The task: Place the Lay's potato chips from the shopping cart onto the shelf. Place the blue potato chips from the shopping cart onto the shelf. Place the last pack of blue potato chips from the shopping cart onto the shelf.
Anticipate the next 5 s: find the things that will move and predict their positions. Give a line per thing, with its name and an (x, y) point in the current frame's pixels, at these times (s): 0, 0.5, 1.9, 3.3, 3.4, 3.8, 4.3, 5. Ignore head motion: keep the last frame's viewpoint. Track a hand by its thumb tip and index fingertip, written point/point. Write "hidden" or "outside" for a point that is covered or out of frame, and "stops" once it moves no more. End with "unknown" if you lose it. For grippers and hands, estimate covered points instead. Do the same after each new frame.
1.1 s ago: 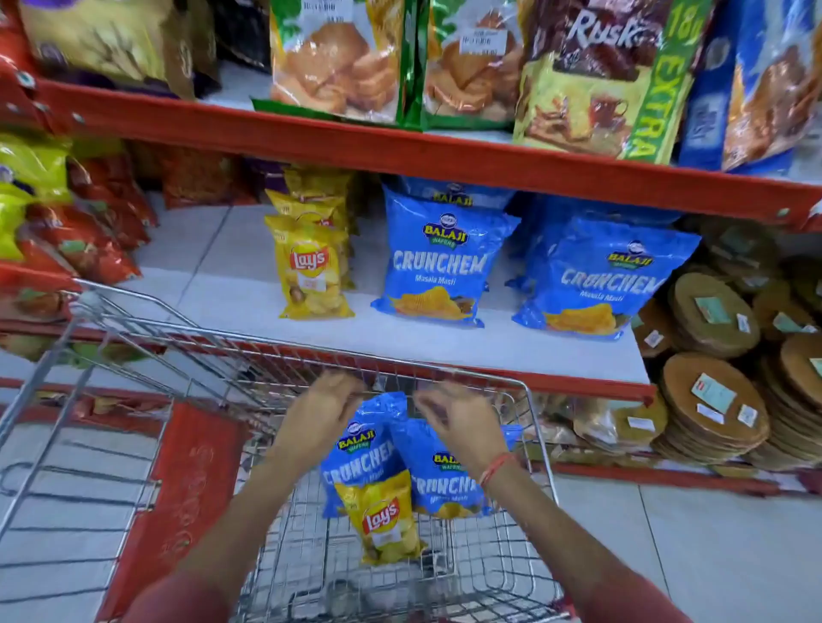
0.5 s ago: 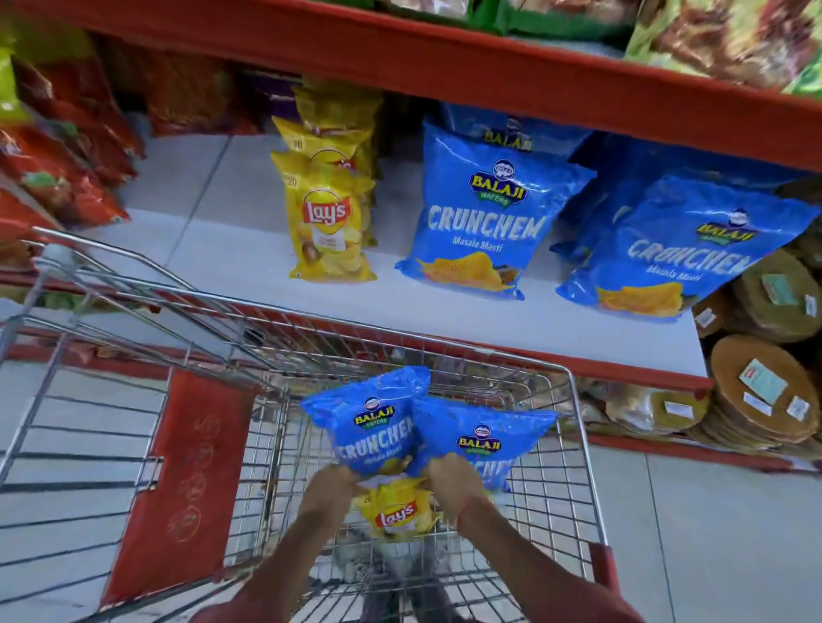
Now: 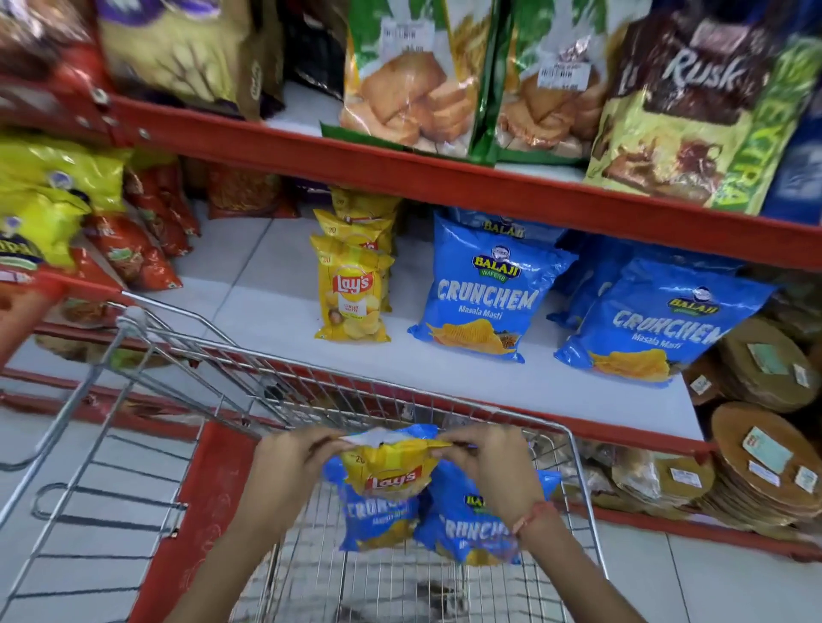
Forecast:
yellow Lay's chips bag: (390, 468) (377, 316) (370, 328) stops
blue Balaji Crunchem chips bag: (475, 516) (475, 516) (468, 518) (534, 360) (534, 361) (535, 354) stops
blue Balaji Crunchem chips bag: (378, 511) (378, 511) (378, 511) (378, 511) (378, 511) (378, 511) (378, 490) (437, 484)
left hand: (345, 446)/(351, 446) (336, 294)/(333, 291) (411, 468)/(423, 459) (471, 302)/(471, 291) (460, 309)/(458, 292) (356, 430)/(358, 422) (318, 458)/(322, 454) (369, 455)/(369, 454)
right hand: (433, 451)/(432, 444) (422, 283)/(420, 279) (527, 494)/(529, 487) (599, 310)/(598, 295) (580, 321)/(588, 299) (454, 438)/(450, 435) (426, 448)/(431, 445) (524, 456)/(520, 448)

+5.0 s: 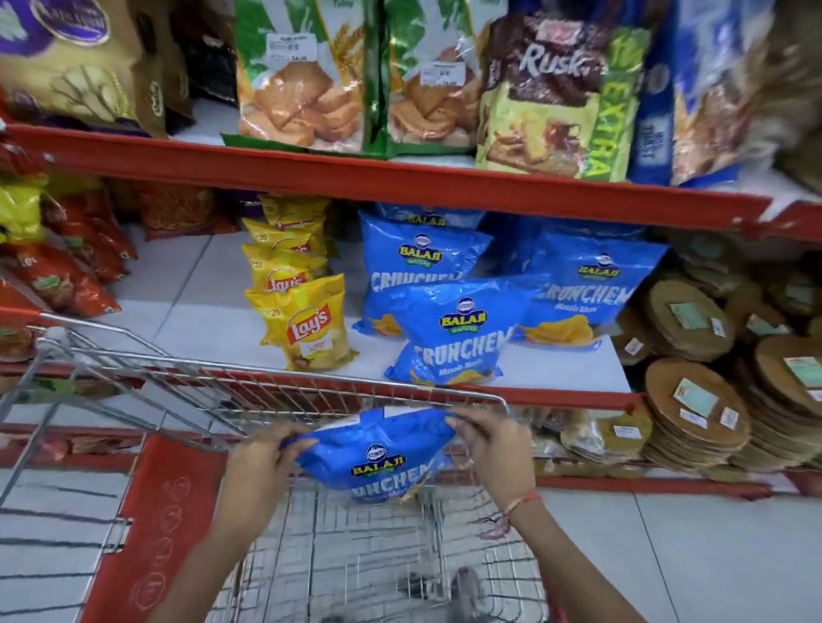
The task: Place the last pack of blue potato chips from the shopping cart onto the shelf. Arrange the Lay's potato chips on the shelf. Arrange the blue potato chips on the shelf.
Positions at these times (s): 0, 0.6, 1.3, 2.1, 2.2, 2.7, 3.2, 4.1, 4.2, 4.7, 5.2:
yellow Lay's chips bag: (307, 325) (307, 325) (307, 325) (307, 325) (307, 325) (276, 325) (266, 323) stops
blue Balaji Crunchem chips bag: (456, 334) (456, 334) (456, 334) (456, 334) (456, 334) (456, 334) (456, 334) (413, 331) (411, 332) stops
blue Balaji Crunchem chips bag: (378, 460) (577, 355) (624, 343) (620, 339) (620, 339) (620, 339) (620, 339) (620, 339) (620, 339) (620, 339) (603, 340)
left hand: (309, 442)/(309, 440) (539, 322)/(529, 315) (590, 286)/(585, 277) (260, 301)/(267, 280) (257, 293)/(263, 283) (225, 275)/(233, 276) (363, 279)/(357, 260) (340, 268)/(348, 266) (338, 272)/(346, 268) (547, 272)/(537, 260) (550, 285)/(548, 283)
right hand: (455, 423)/(451, 416) (689, 300)/(686, 294) (697, 294)/(707, 276) (339, 272)/(333, 258) (336, 276)/(331, 267) (302, 290)/(301, 277) (407, 297)/(406, 263) (475, 282)/(474, 281) (473, 282)/(469, 280) (617, 287)/(605, 267) (690, 305)/(661, 282)

